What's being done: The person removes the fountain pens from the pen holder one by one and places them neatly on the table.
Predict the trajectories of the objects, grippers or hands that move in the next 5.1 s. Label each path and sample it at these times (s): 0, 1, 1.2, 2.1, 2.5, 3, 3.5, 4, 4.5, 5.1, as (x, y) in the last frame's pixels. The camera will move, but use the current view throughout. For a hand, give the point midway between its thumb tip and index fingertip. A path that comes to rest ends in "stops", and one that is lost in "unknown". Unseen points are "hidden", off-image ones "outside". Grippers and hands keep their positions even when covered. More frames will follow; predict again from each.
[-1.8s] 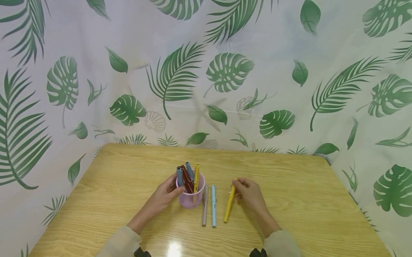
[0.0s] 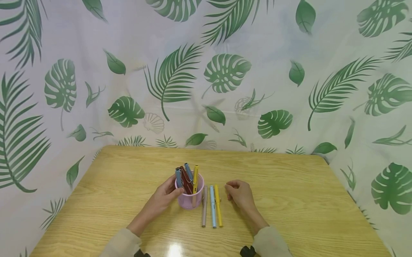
yellow fountain pen: (196, 182) (196, 182) (196, 182) (195, 181) (201, 178) (210, 172) (217, 170) (234, 171) (247, 173) (248, 181)
right hand: (230, 181) (217, 173) (211, 170) (201, 168) (209, 164) (223, 160) (232, 159) (246, 158) (257, 160) (256, 167)

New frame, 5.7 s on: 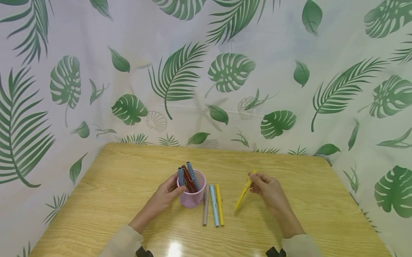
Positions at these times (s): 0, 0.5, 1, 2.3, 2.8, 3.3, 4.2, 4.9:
yellow fountain pen: (245, 190) (242, 196) (237, 200) (230, 206) (229, 206) stops
right hand: (251, 173) (247, 177) (243, 179) (237, 183) (236, 183) (236, 181) (214, 169) (198, 162)

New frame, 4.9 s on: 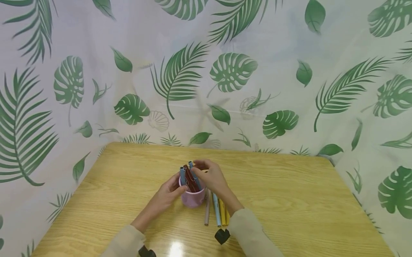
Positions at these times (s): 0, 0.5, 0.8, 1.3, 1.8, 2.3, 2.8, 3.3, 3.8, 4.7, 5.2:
slate blue fountain pen: (196, 177) (196, 177) (201, 178) (209, 172) (222, 168) (240, 172) (250, 174) (260, 179) (265, 184) (260, 191) (255, 196)
right hand: (200, 162) (196, 165) (205, 165) (222, 163) (237, 159) (251, 156) (261, 159) (268, 162) (271, 167) (266, 173) (260, 176)

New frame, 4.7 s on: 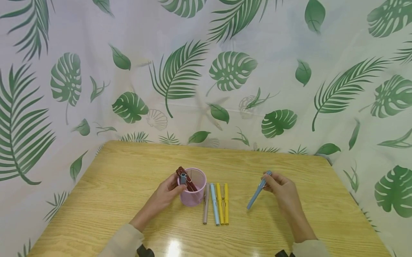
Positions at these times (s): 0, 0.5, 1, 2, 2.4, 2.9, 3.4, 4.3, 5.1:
slate blue fountain pen: (259, 190) (254, 196) (248, 201) (242, 206) stops
right hand: (264, 172) (259, 175) (253, 178) (244, 182) (244, 181) (244, 182) (243, 181) (228, 169) (209, 167)

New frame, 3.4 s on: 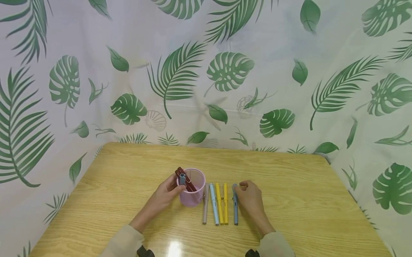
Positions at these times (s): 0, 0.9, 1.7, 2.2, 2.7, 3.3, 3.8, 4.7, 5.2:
slate blue fountain pen: (182, 181) (182, 181) (182, 181) (182, 181) (182, 181) (200, 174) (213, 168) (244, 170) (259, 177)
right hand: (242, 181) (227, 169) (208, 167) (196, 170) (191, 173) (213, 159) (228, 153) (255, 153) (268, 160)

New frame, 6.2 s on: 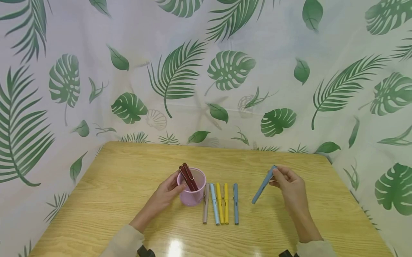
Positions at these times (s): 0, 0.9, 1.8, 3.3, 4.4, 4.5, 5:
slate blue fountain pen: (264, 185) (258, 193) (249, 204) (242, 208) stops
right hand: (272, 166) (265, 171) (254, 178) (251, 181) (224, 167) (220, 166) (204, 162)

